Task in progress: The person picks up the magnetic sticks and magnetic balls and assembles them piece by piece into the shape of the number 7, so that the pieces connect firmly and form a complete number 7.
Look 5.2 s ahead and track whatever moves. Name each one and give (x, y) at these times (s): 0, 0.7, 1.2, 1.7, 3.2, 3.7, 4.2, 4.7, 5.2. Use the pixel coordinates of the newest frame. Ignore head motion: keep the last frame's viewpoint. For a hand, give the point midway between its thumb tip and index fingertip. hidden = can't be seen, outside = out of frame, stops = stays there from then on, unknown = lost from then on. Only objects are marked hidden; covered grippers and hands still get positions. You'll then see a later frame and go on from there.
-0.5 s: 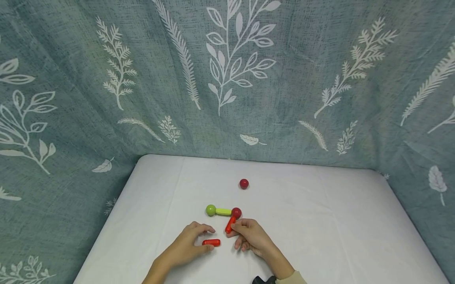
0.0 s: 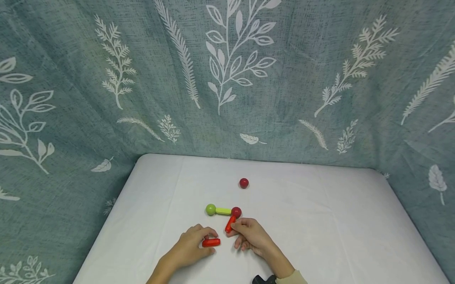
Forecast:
red magnetic stick: (211, 242) (212, 242) (218, 242) (221, 241) (212, 240) stops
left hand: (223, 240) (223, 240) (227, 236) (229, 235) (222, 238) (221, 239) (217, 239) (214, 227) (217, 235)

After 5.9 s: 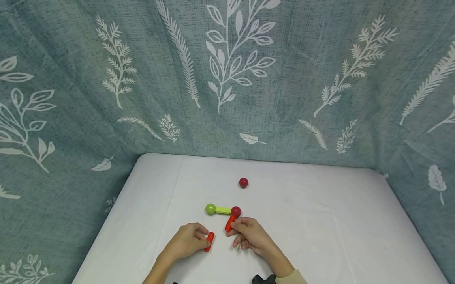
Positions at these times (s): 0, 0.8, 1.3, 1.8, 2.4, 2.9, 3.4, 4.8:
red magnetic stick: (209, 241) (215, 241) (220, 241) stops
left hand: (215, 236) (222, 237) (226, 236) (228, 234) (228, 233) (223, 215) (233, 186) (249, 182)

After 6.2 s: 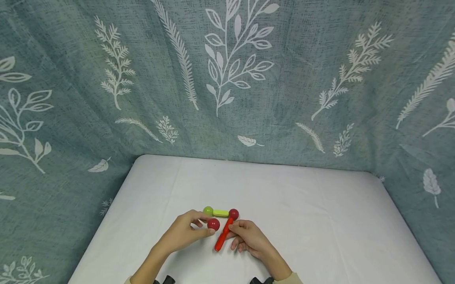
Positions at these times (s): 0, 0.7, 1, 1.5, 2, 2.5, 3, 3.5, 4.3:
red magnetic stick: (220, 242) (220, 242) (220, 242) (220, 242) (220, 242) (220, 242) (220, 242) (221, 241) (245, 222)
red magnetic ball: (213, 225) (209, 249) (209, 255) (212, 256) (212, 256) (212, 256) (212, 256) (213, 255) (239, 234)
green magnetic ball: (208, 211) (208, 211) (208, 211) (208, 211) (208, 211) (208, 211) (208, 211) (210, 210) (232, 194)
green magnetic stick: (221, 213) (221, 213) (221, 213) (221, 213) (221, 213) (221, 213) (221, 213) (223, 211) (244, 196)
red magnetic ball: (233, 215) (233, 215) (233, 215) (233, 215) (233, 215) (233, 215) (233, 215) (236, 212) (256, 198)
red magnetic stick: (228, 226) (228, 226) (228, 226) (227, 226) (227, 226) (228, 225) (228, 225) (229, 224) (251, 208)
left hand: (220, 221) (215, 247) (215, 253) (218, 255) (219, 254) (215, 241) (214, 207) (218, 207) (238, 192)
right hand: (233, 225) (233, 225) (233, 225) (234, 225) (234, 225) (234, 225) (234, 225) (236, 225) (256, 208)

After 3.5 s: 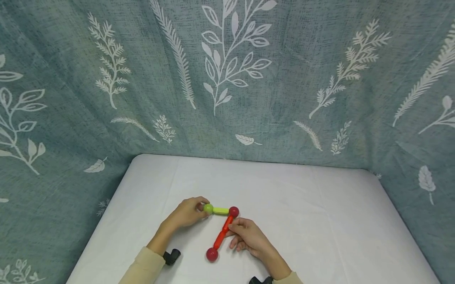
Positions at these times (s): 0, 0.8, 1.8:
red magnetic stick: (220, 240) (243, 221) (248, 215)
red magnetic ball: (212, 254) (237, 233) (243, 227)
green magnetic ball: (208, 209) (230, 193) (234, 189)
green magnetic stick: (221, 211) (242, 195) (246, 191)
red magnetic ball: (234, 211) (255, 196) (258, 191)
red magnetic stick: (227, 223) (250, 207) (253, 201)
left hand: (216, 206) (236, 191) (239, 186)
right hand: (234, 224) (254, 207) (259, 202)

